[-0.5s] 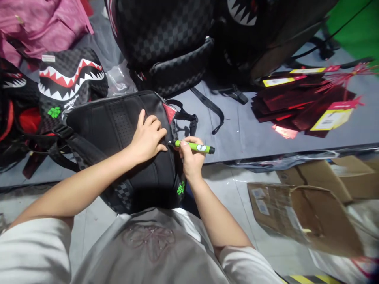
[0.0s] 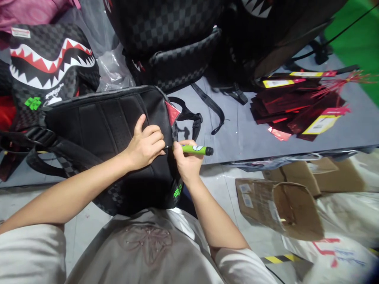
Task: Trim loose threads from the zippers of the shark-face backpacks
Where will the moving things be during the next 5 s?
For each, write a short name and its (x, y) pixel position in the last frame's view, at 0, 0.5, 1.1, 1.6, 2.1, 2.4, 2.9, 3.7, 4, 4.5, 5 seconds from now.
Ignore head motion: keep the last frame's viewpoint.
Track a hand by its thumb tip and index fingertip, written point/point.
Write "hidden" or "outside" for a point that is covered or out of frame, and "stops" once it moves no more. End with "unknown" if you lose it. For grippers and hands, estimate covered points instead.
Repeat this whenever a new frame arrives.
black checkered shark-face backpack: (113, 148) (111, 146) (111, 147) (111, 145) (112, 145) (112, 144) (114, 147) (93, 229) (126, 229) (130, 198) (133, 191)
green pen-shaped trimming tool: (192, 150) (189, 140) (188, 138) (185, 133) (188, 131) (186, 131) (189, 132) outside (157, 219) (153, 207) (153, 179)
left hand: (166, 149)/(161, 148) (165, 148)/(160, 149) (166, 146)/(160, 147) (166, 146)/(161, 146) (166, 145)/(160, 146) (166, 145)/(160, 146) (166, 146)/(162, 146) (147, 237)/(110, 211) (121, 192)/(123, 186) (133, 168)/(133, 129) (133, 160)/(138, 129)
right hand: (175, 141)/(176, 147) (170, 139)/(173, 145) (170, 137)/(173, 145) (168, 135)/(174, 145) stops

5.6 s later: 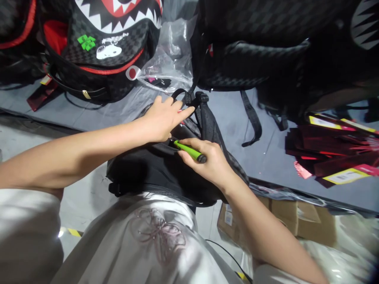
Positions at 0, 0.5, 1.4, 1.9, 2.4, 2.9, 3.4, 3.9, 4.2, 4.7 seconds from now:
black checkered shark-face backpack: (166, 158) (163, 158) (167, 162) (171, 166) (169, 163) (166, 162) stops
green pen-shaped trimming tool: (188, 151) (185, 151) (186, 152) (171, 150) (163, 146) (164, 147) (160, 147) (163, 147) stops
left hand: (178, 136)/(194, 110) (175, 135)/(193, 109) (163, 140)/(190, 102) (150, 140)/(174, 97) (145, 133)/(172, 102) stops
right hand: (181, 152)/(178, 145) (178, 151)/(175, 144) (178, 151)/(173, 144) (163, 150)/(159, 142) (155, 148)/(151, 141) stops

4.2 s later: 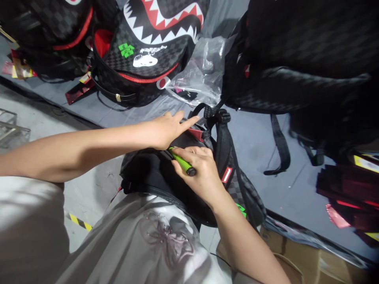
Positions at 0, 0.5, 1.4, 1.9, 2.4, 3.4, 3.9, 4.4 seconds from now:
black checkered shark-face backpack: (181, 175) (180, 176) (175, 157) (136, 141) (137, 161) (198, 272) (177, 207) (171, 188)
green pen-shaped trimming tool: (182, 162) (185, 161) hidden hidden hidden (289, 184) (229, 174) hidden
black card with pink print: hidden hidden hidden hidden hidden (201, 183) (194, 158) hidden
left hand: (166, 140)/(199, 117) (167, 140)/(199, 117) (162, 142)/(197, 119) (179, 131)/(197, 116) (176, 139)/(197, 118) (183, 172)/(204, 175) (151, 164)/(157, 153) (152, 160)/(146, 140)
right hand: (175, 160)/(171, 152) (176, 160)/(172, 152) (190, 99)/(184, 92) (193, 98)/(188, 98) unknown

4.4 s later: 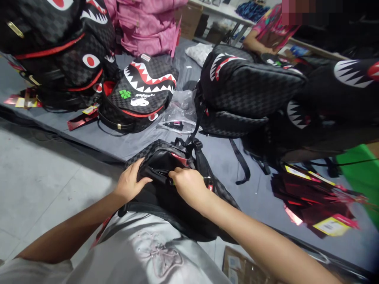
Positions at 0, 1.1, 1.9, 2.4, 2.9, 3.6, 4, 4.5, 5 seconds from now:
black checkered shark-face backpack: (169, 193) (155, 187) (276, 230) hidden (330, 23) (301, 29) stops
black checkered shark-face backpack: (139, 93) (139, 93) (139, 93) (139, 93) (139, 93) (127, 73) (150, 156) (148, 159) (147, 159)
green pen-shaped trimming tool: hidden hidden (261, 267) (344, 166) (251, 186) (226, 197) (210, 190) (186, 180) (188, 180)
left hand: (149, 176)/(143, 158) (149, 179)/(145, 158) (245, 132)/(232, 112) unknown
right hand: (177, 178)/(173, 180) (163, 167)/(155, 169) (243, 267)/(219, 224) (333, 151)/(321, 116) (241, 178)/(229, 174) (215, 191)/(206, 183) (195, 174)/(189, 166) (182, 176)/(183, 161) (183, 180)/(189, 169)

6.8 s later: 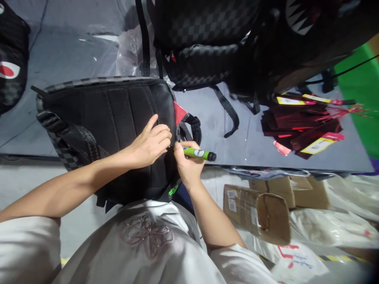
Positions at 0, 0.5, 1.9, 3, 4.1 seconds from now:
black checkered shark-face backpack: (113, 140) (115, 136) (122, 144) (133, 239) (147, 180)
green pen-shaped trimming tool: (197, 153) (197, 147) (197, 146) (175, 190) (187, 159)
left hand: (167, 148)/(166, 147) (168, 146)/(167, 144) (167, 145)/(165, 137) (135, 161)/(144, 138) (155, 141)/(167, 106)
right hand: (178, 142)/(177, 147) (177, 139)/(177, 144) (180, 138)/(181, 142) (163, 173)/(154, 168) (172, 156)/(174, 144)

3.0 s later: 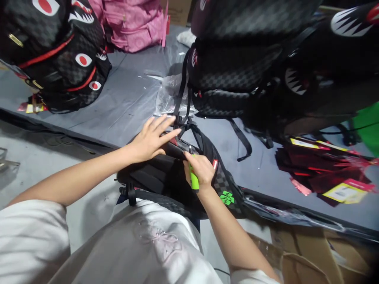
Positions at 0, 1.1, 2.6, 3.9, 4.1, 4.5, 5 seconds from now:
black checkered shark-face backpack: (172, 174) (176, 166) (172, 161) (173, 161) (174, 162) (176, 163) (178, 163)
green pen-shaped trimming tool: (193, 175) (205, 157) (190, 150) (188, 149) (187, 150) (173, 148) (174, 147)
left hand: (167, 148)/(179, 131) (180, 144)/(195, 120) (179, 140)/(193, 123) (179, 140)/(194, 123) (175, 143)/(193, 120) (160, 146)/(177, 116) (157, 138)/(176, 119)
right hand: (185, 162)/(180, 155) (194, 153)/(197, 145) (185, 150)/(181, 147) (183, 148)/(181, 146) (184, 148)/(181, 147) (168, 147)/(167, 143) (169, 148)/(167, 144)

